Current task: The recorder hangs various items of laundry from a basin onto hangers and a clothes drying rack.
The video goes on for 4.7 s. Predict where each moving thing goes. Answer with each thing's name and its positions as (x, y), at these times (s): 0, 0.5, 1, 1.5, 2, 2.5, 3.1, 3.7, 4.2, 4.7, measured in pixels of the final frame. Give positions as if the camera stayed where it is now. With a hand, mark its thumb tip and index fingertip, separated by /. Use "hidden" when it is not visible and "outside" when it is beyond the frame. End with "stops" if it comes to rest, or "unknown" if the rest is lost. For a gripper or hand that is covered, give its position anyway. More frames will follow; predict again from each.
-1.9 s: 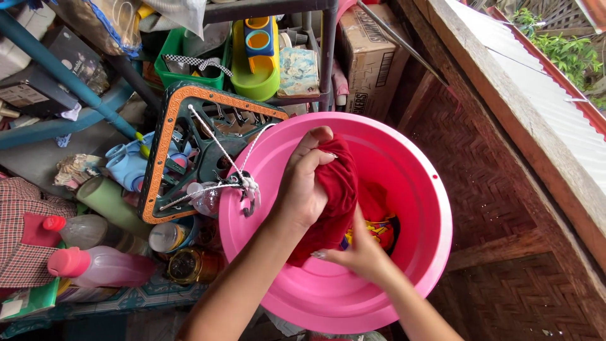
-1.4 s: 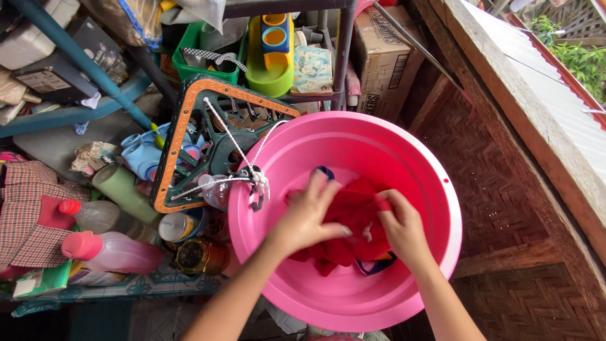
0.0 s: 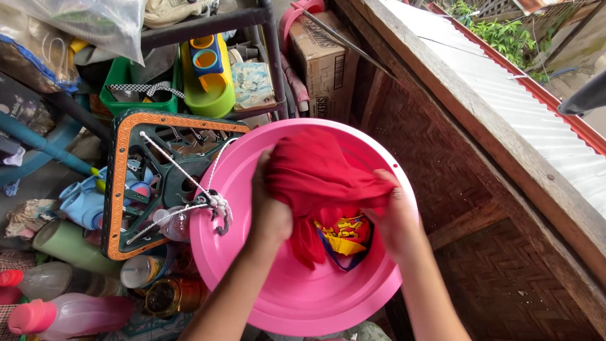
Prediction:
red T-shirt: (320, 178) (329, 189) (375, 186) (560, 168) (556, 116) (532, 132) (568, 117) (436, 110) (380, 201) (396, 268)
left hand: (279, 162)/(283, 148) (284, 203)/(286, 187) (321, 160)/(365, 153) (591, 188)/(605, 164) (549, 163)/(543, 158) (547, 178)/(543, 177) (554, 149)/(571, 147) (385, 76)/(376, 99) (336, 181)/(328, 173) (363, 276)/(362, 251)
right hand: (396, 186)/(380, 173) (393, 172)/(372, 166) (416, 185)/(409, 163) (525, 119)/(508, 121) (558, 83)/(566, 90) (556, 99)/(559, 107) (597, 87)/(588, 92) (503, 96)/(489, 83) (410, 150)/(399, 137) (479, 220)/(470, 213)

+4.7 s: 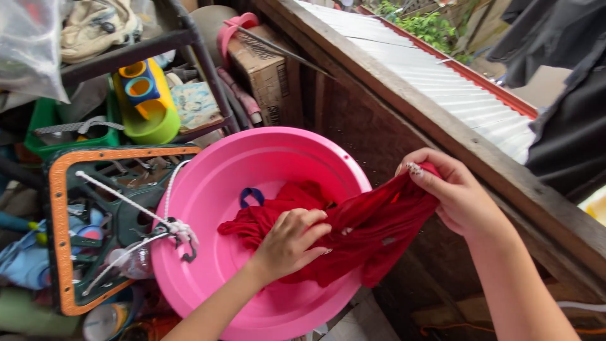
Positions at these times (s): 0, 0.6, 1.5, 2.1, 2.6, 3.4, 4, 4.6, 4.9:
red T-shirt: (355, 232) (387, 222) (445, 248) (384, 216) (369, 225) (329, 202) (308, 210) (298, 231) (291, 227)
white plastic hanger: hidden hidden outside outside outside (503, 157) (401, 96) (398, 139) (313, 175)
left hand: (330, 249)/(325, 226) (359, 168)/(355, 152) (478, 197)/(470, 187) (466, 190)/(460, 182) (392, 166)/(393, 153) (304, 126)/(304, 131) (241, 148)/(245, 137) (302, 168)/(303, 161) (298, 170)/(300, 168)
right hand: (414, 172)/(407, 168) (482, 265)/(463, 204) outside outside outside (454, 160)/(431, 149) (395, 119)/(382, 122) (384, 150)/(359, 167) (329, 174)/(320, 185)

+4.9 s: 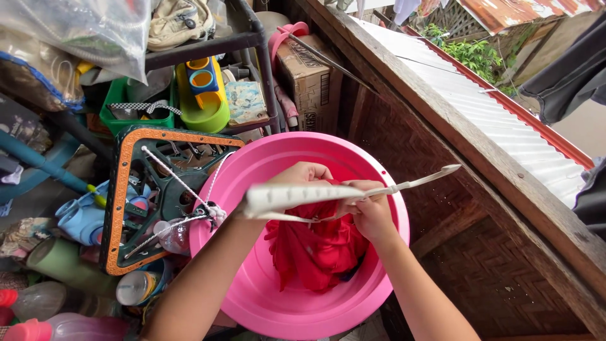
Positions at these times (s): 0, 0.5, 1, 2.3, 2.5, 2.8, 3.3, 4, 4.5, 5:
red T-shirt: (315, 242) (303, 254) (304, 237) (306, 235) (301, 234) (297, 241) (289, 244) (299, 248) (350, 224) (345, 238)
white plastic hanger: (346, 194) (319, 210) (363, 232) (332, 198) (327, 201) (324, 210) (316, 208) (289, 201) (422, 151) (395, 187)
left hand: (330, 187)/(332, 185) (313, 197)/(326, 187) (301, 201)/(317, 182) (225, 181)/(226, 180) (218, 182)/(218, 181) (208, 192)/(207, 190) (199, 190)/(197, 190) (233, 187)/(219, 188) (206, 175)/(201, 161) (271, 175)/(269, 168)
right hand: (361, 196)/(350, 205) (318, 206)/(318, 217) (343, 201)/(335, 210) (341, 207)/(346, 202) (338, 213)/(340, 200) (337, 220)/(339, 208) (331, 217)/(332, 206) (308, 199)/(311, 196) (438, 150)/(438, 165) (410, 189)/(413, 194)

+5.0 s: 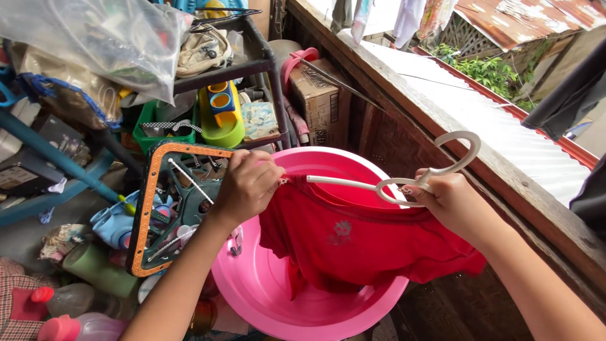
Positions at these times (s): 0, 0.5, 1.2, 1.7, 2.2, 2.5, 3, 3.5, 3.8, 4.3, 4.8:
red T-shirt: (350, 237) (341, 248) (322, 233) (361, 119) (429, 144) (477, 138) (493, 119) (534, 47) outside outside outside
white plastic hanger: (396, 189) (377, 189) (326, 160) (502, 2) (578, 34) outside outside outside outside outside outside
left hand: (283, 179)/(281, 172) (311, 208)/(310, 176) (260, 182)/(247, 179) (276, 201)/(247, 174) (315, 184)/(331, 182) (358, 158)/(387, 158) (472, 99)/(497, 97) (533, 56)/(553, 52) (534, 12)/(551, 9) outside outside
right hand: (411, 192)/(415, 197) (387, 192)/(388, 189) (421, 190)/(413, 148) (548, 113)/(544, 123) (595, 160)/(573, 162) outside (580, 77)/(585, 63) outside outside outside outside

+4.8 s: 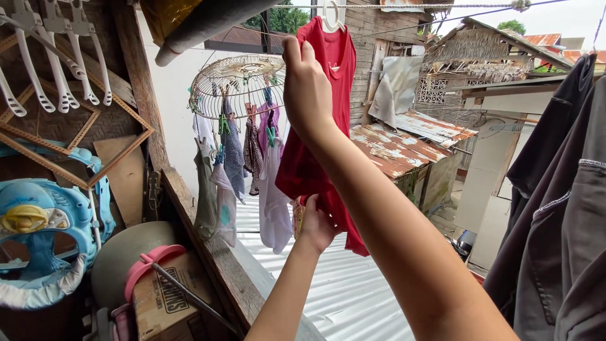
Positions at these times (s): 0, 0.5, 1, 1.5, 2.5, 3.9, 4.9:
red T-shirt: (327, 142) (326, 160) (297, 240) stops
left hand: (316, 192)/(336, 191) (307, 249)/(324, 256) (256, 334)/(262, 321) outside outside outside outside
right hand: (296, 62)/(291, 45) (257, 135)/(266, 77) (224, 295)/(229, 256) outside outside outside outside

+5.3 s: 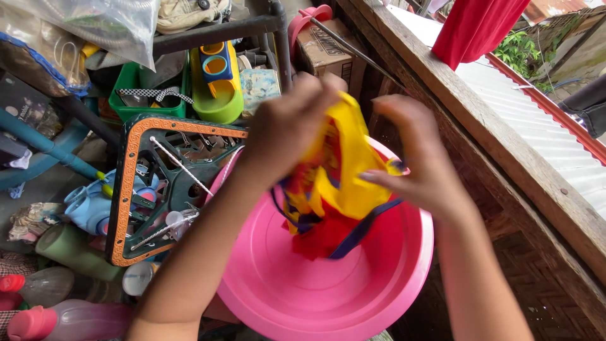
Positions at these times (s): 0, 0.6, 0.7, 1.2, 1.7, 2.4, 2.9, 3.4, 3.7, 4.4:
yellow and red apron with blue straps: (336, 180) (396, 231) (400, 229) (390, 247) (398, 257) (401, 181) (405, 233) (416, 218) (421, 229) (398, 201)
left hand: (319, 101)/(332, 89) (269, 138)/(272, 144) (257, 116)/(265, 114) (376, 67)/(371, 78) (361, 84)/(367, 65) (389, 37)/outside (365, 199)/(367, 214) (353, 156)/(403, 179) (367, 157)/(398, 183) (280, 122)/(320, 42)
right hand: (364, 168)/(385, 104) (473, 163)/(466, 159) (471, 166)/(465, 162) (453, 222)/(453, 191) outside outside outside outside outside outside

